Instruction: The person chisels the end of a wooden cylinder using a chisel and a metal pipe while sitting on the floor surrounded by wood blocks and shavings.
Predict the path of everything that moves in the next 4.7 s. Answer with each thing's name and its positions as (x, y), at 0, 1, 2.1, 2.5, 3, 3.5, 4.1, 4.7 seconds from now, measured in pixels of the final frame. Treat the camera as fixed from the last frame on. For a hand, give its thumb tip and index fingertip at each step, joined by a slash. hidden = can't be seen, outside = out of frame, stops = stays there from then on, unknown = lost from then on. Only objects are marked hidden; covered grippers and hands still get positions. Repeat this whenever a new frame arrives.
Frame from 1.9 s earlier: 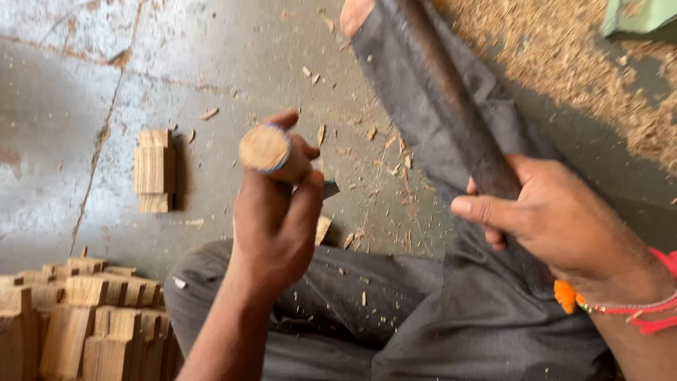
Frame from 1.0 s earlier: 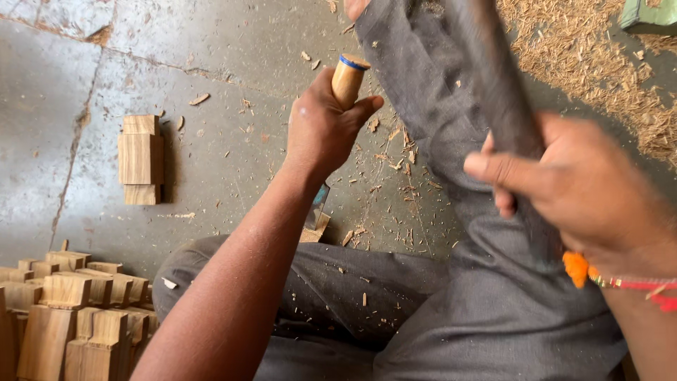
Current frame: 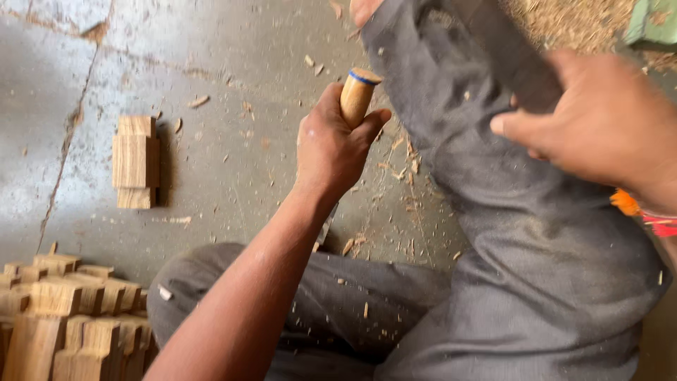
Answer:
wide chisel with wooden handle: (341, 148) (333, 153) (275, 276) (259, 328) (241, 269) (250, 276) (254, 314) (258, 275)
dark metal pipe: (518, 58) (555, 55) (574, 120) (359, 235) (381, 128) (367, 279) (346, 293) (339, 130)
left hand: (385, 113)/(355, 111) (377, 114)/(343, 114) (318, 254)/(296, 274) (290, 322)/(275, 326) (280, 247)/(261, 276) (280, 269)/(276, 265) (291, 298)/(274, 262) (296, 251)/(284, 263)
right hand: (506, 124)/(544, 108) (529, 120)/(568, 93) (524, 235)/(573, 231) (493, 275)/(493, 229) (512, 269)/(531, 231) (478, 253)/(466, 250) (479, 276)/(456, 239) (392, 223)/(418, 180)

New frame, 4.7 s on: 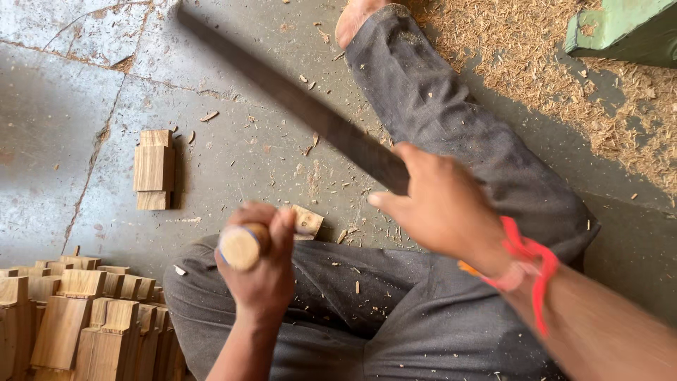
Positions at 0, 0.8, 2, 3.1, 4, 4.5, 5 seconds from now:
wide chisel with wooden handle: (259, 235) (234, 208) (457, 129) (400, 165) (380, 185) (378, 186) (409, 174)
dark metal pipe: (328, 122) (365, 145) (351, 177) stops
wooden block with tenon ends: (305, 223) (305, 223) (297, 194) (322, 183) (313, 203) (291, 181) (156, 182)
left hand: (292, 216)/(281, 226) (240, 178)/(238, 187) (269, 156)/(264, 138) (278, 170)/(276, 183) (273, 186)/(289, 176) (285, 186)/(264, 163) (147, 185)/(132, 178)
right hand: (372, 197)/(393, 162) (382, 181)/(400, 162) (437, 132)/(430, 154) (382, 192)/(377, 186) (371, 218)/(368, 204) (369, 203)/(358, 208) (396, 182)/(380, 194)

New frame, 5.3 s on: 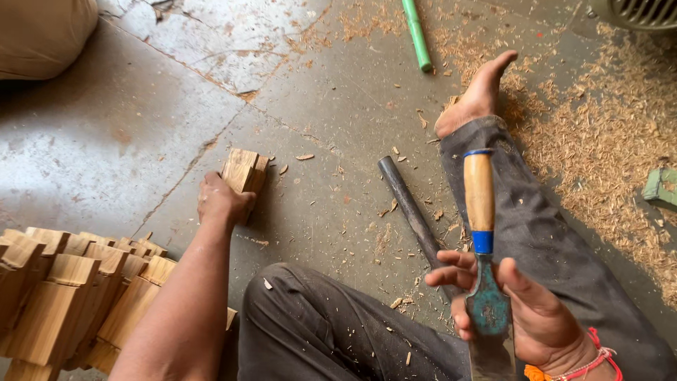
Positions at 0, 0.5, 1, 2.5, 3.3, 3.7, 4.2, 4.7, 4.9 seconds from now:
wide chisel with wooden handle: (483, 254) (537, 223) (596, 227) hidden (565, 243) (566, 240) (561, 234) (570, 249) (573, 244)
wooden block with tenon ends: (237, 176) (237, 172) (214, 165) (184, 192) stops
wooden block with tenon ends: (255, 185) (247, 181) (227, 172) (199, 204) stops
wooden block with tenon ends: hidden hidden hidden outside (10, 275) outside outside (370, 251) (377, 286)
left hand: (253, 197)/(214, 179) (250, 193)/(214, 176) (227, 189)/(193, 169) (261, 267)/(236, 236) (45, 272)/outside (56, 285)/outside (12, 268)/outside (361, 264)/(355, 239) (358, 293)/(360, 269)
right hand: (510, 255)/(442, 258) (569, 249)/(496, 223) (632, 264)/(556, 222) (540, 221)/(512, 214) (590, 236)/(536, 239) (571, 240)/(540, 241) (575, 227)/(539, 234) (579, 238)/(539, 248) (580, 235)/(542, 245)

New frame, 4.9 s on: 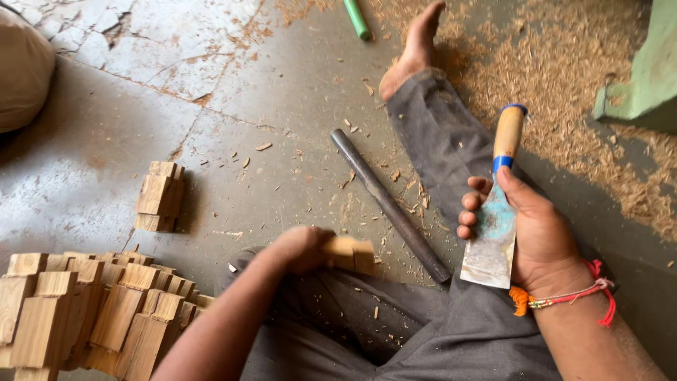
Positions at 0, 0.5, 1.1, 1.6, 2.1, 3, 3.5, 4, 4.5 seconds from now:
wide chisel with wooden handle: (500, 178) (503, 180) (498, 182) (490, 183) (492, 186) (330, 188) (349, 165) (348, 154) (346, 152)
dark metal pipe: (389, 205) (389, 205) (389, 205) (389, 205) (389, 205) (391, 211) (413, 177) (543, 115) (549, 70)
wooden block with tenon ends: (341, 253) (272, 190) (303, 206) (305, 221) (334, 244) (336, 249) stops
left hand: (329, 264)/(331, 240) (270, 215)/(258, 205) (308, 228)/(286, 202) (313, 244)/(291, 225) (342, 269)/(320, 250) (356, 181)/(348, 160) (381, 157)/(371, 147) (376, 131)/(365, 131) (372, 128)/(364, 125)
right hand: (505, 167)/(474, 184) (506, 174)/(476, 189) (498, 174)/(470, 188) (487, 175)/(464, 189) (486, 179)/(465, 191) (390, 249)/(417, 216) (406, 187)/(412, 195) (489, 68)/(497, 71) (521, 135)/(539, 129)

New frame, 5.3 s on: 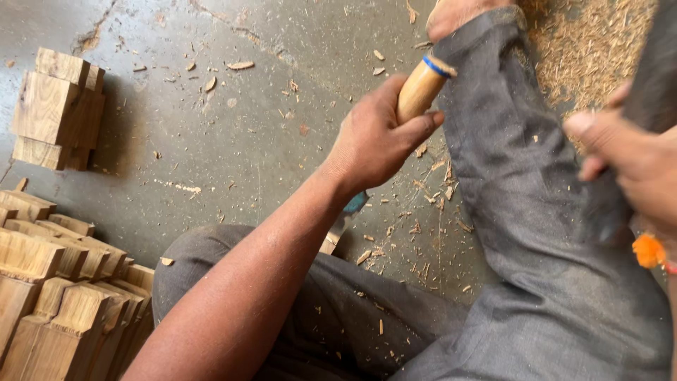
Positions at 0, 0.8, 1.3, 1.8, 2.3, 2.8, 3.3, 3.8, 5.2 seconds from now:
wide chisel with wooden handle: (387, 143) (380, 138) (375, 135) (348, 205) (327, 241) (319, 241) (308, 238) stops
dark metal pipe: (651, 95) (527, 76) (518, 98) (594, 168) (550, 172) (530, 172) (521, 168) (513, 167) (558, 166)
left hand: (441, 118)/(420, 102) (428, 111)/(403, 98) (435, 115)/(407, 92) (416, 215)/(373, 204) (406, 245)/(356, 243) (394, 248)/(340, 247) (384, 241)/(328, 243) (381, 241)/(326, 243) (372, 247)/(333, 246)
right hand: (579, 130)/(607, 123) (564, 160)/(584, 145) (543, 200)/(576, 184) (568, 222)/(550, 211) (530, 227)/(524, 226) (512, 221)/(510, 225) (506, 223)/(505, 229) (500, 226)/(500, 233) (497, 299)/(520, 270)

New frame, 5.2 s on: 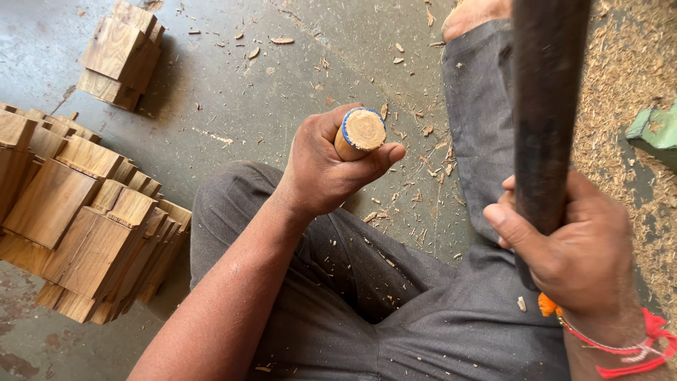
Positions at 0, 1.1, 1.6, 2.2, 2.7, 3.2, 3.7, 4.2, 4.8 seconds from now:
wide chisel with wooden handle: (349, 146) (344, 153) (342, 157) (343, 160) (361, 155) (355, 146) (358, 152) (357, 154) (348, 153)
dark metal pipe: (545, 106) outside outside (476, 115) (635, 145) (625, 144) (622, 134) outside outside
left hand: (402, 152)/(368, 155) (393, 159)/(370, 160) (388, 165)/(366, 166) (390, 168)/(369, 166) (408, 163)/(388, 160) (405, 157)/(382, 155) (405, 162)/(382, 158) (404, 164)/(380, 160) (393, 160)/(373, 160)
right hand: (492, 211)/(511, 191) (626, 161)/(640, 167) (564, 173)/(602, 158) (513, 206)/(550, 186) (565, 233)/(578, 242) (561, 237)/(574, 239) (554, 237)/(567, 240) (632, 213)/(634, 198) (655, 152)/(674, 165)

